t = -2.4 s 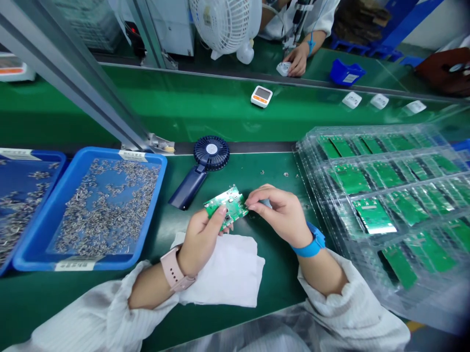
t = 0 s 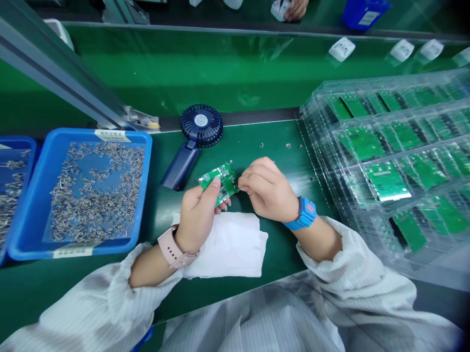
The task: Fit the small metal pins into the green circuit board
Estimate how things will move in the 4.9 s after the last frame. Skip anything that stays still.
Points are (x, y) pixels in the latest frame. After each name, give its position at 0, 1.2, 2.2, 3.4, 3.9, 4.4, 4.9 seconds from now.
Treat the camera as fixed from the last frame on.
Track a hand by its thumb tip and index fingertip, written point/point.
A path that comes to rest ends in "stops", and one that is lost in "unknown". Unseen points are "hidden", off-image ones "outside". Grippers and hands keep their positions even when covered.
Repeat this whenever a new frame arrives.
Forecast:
right hand: (248, 183)/(240, 192) (243, 183)/(242, 189) (289, 150)/(283, 149) (244, 176)/(243, 175) (242, 178)/(238, 179) (247, 181)/(238, 185) (243, 179)/(238, 184)

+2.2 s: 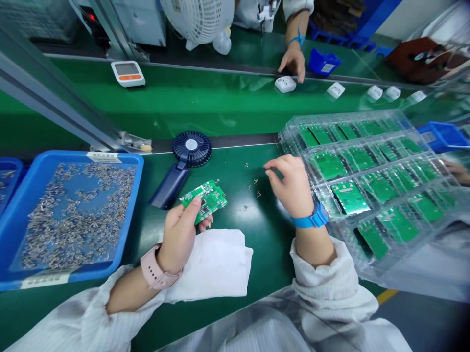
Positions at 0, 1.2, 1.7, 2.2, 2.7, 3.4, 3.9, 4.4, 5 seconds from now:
green circuit board: (203, 200) (206, 200) (204, 200) (206, 200) (205, 199) (201, 198) (205, 199) (271, 227) (381, 255)
left hand: (201, 196)/(205, 211) (201, 196)/(208, 214) (200, 194)/(208, 212) (202, 194)/(209, 213) (200, 194)/(210, 212) (195, 192)/(204, 209) (199, 195)/(208, 212) (217, 236)/(233, 229) (224, 225)/(236, 226)
right hand: (268, 171)/(263, 170) (228, 195)/(227, 194) (226, 197)/(222, 198) (231, 200)/(222, 204) (227, 197)/(223, 202) (224, 203)/(224, 200) (224, 202)/(223, 199) (306, 231)/(309, 233) (422, 262)/(402, 252)

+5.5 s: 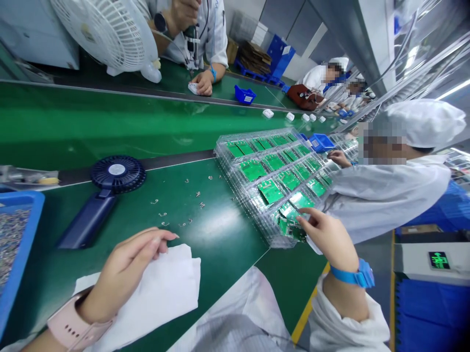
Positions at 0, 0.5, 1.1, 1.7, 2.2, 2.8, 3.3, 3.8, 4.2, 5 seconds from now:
green circuit board: (292, 229) (284, 222) stops
green circuit board: (288, 210) (298, 217) (304, 226) (313, 239) (146, 207) (164, 238) (123, 221) (114, 215) (110, 215) (115, 215)
left hand: (160, 239)/(174, 238) (159, 239)/(173, 239) (157, 238)/(171, 239) (159, 239)/(172, 240) (137, 243)/(167, 245) (152, 249)/(158, 272) (117, 226)/(139, 251) (107, 220)/(131, 242) (103, 220)/(128, 242) (108, 219)/(131, 240)
right hand: (297, 218)/(298, 214) (297, 204)/(299, 211) unknown

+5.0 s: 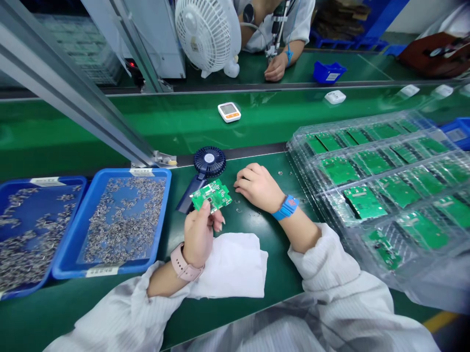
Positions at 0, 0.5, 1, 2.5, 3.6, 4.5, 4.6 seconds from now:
left hand: (207, 199)/(220, 220) (209, 200)/(221, 221) (211, 200)/(222, 220) (211, 201)/(222, 220) (219, 202)/(228, 224) stops
right hand: (235, 189)/(236, 188) (250, 186)/(237, 191) (254, 189)/(242, 193) (248, 203)/(245, 206) (241, 199)/(237, 205) (239, 202)/(232, 209) (238, 203)/(232, 210)

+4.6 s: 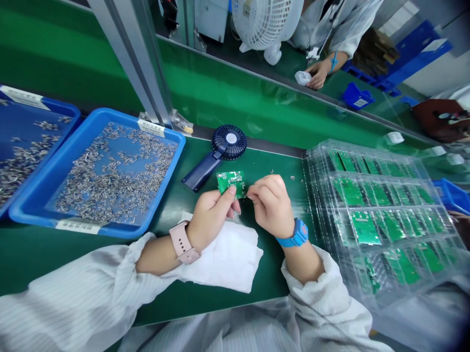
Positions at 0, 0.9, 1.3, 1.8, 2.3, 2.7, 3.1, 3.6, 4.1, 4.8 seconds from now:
right hand: (254, 194)/(245, 199) (284, 182)/(279, 179) (267, 207)/(268, 203) (265, 211)/(263, 211) (270, 194)/(264, 195) (261, 192)/(257, 194) (258, 194)/(254, 196) (255, 196)/(247, 199) (260, 190)/(253, 190) (261, 191)/(253, 189)

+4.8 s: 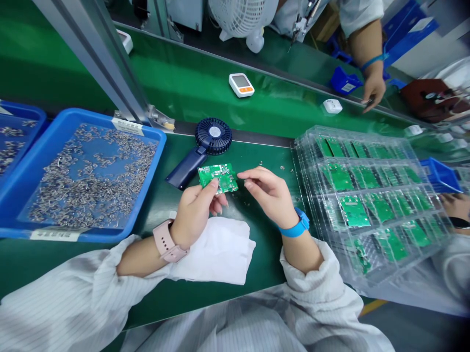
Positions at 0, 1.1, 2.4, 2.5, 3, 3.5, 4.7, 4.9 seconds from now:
green circuit board: (218, 179) (218, 178) (221, 180) (224, 185) (425, 270) (369, 248) (363, 245) (363, 245)
left hand: (217, 180)/(225, 203) (218, 178)/(226, 202) (226, 186)/(226, 207) (226, 189)/(228, 211) (230, 193)/(240, 216) (231, 193)/(238, 215) stops
right hand: (246, 183)/(238, 181) (242, 183)/(238, 183) (243, 193)/(236, 194) (247, 197)/(241, 195) (430, 279)/(415, 278) (389, 253)/(380, 253) (346, 221)/(355, 211) (368, 218)/(371, 217)

